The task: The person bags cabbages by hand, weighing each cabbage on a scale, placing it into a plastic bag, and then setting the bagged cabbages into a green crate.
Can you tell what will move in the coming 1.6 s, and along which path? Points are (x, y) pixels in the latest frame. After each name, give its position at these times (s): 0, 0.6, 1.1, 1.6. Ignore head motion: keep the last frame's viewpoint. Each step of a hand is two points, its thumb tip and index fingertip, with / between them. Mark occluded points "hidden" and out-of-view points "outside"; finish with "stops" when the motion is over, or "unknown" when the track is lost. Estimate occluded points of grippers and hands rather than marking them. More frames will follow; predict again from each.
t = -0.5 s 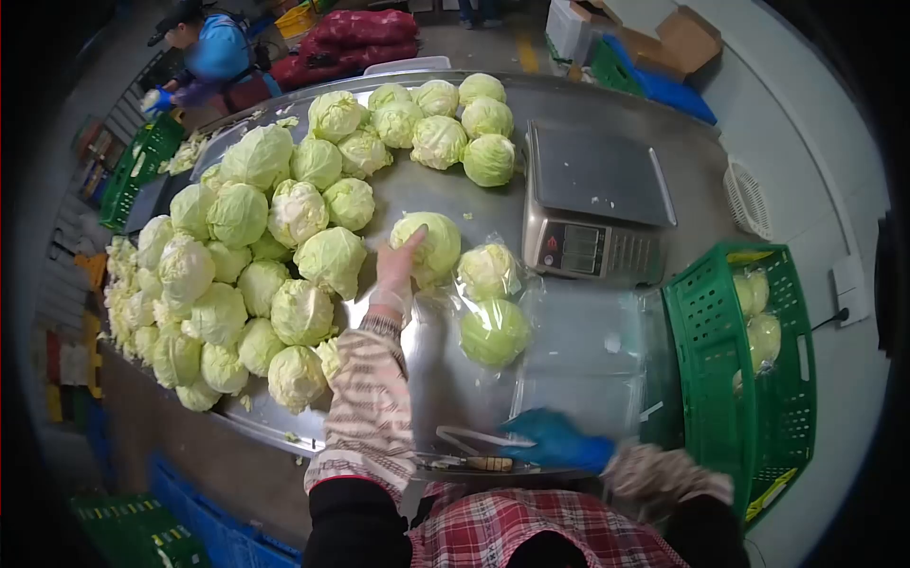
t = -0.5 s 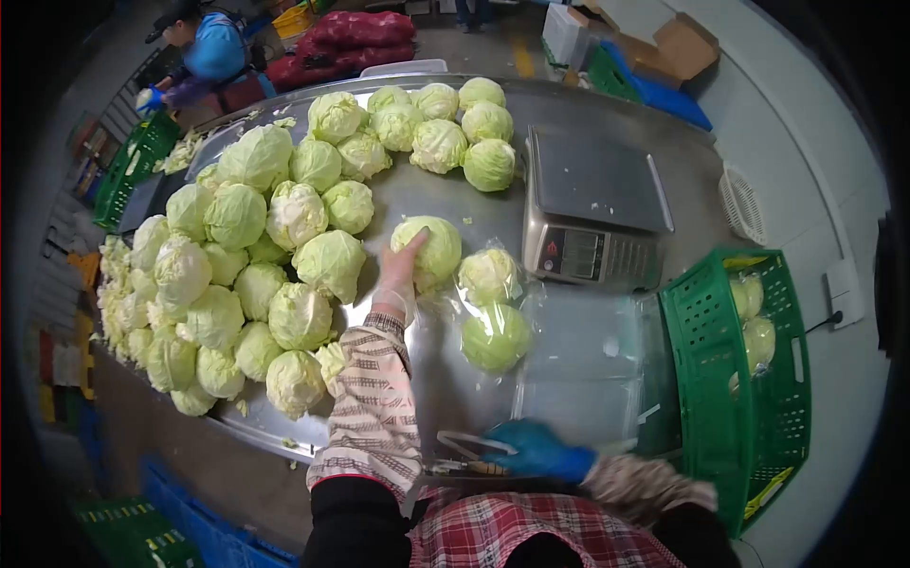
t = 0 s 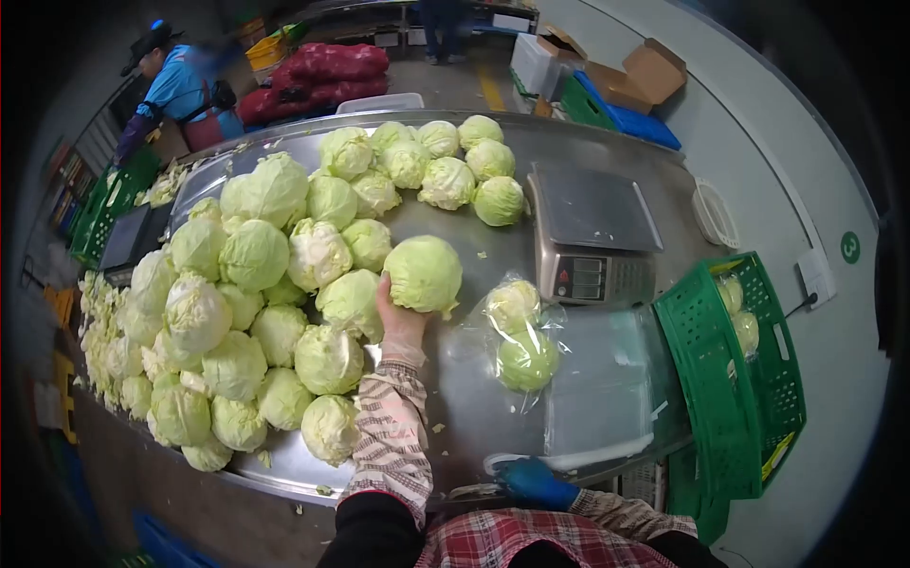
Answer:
large pale green cabbage: (422, 274) (253, 454) (164, 538) (137, 500)
small knife with wooden handle: (481, 490) (513, 454) (547, 429) hidden
left hand: (385, 277)/(409, 263) (224, 485)/(233, 437) (157, 559)/(152, 527) (127, 517)/(129, 496)
right hand: (498, 490)/(496, 478) (499, 483)/(502, 468) (504, 483)/(509, 468) (613, 447)/(603, 439)

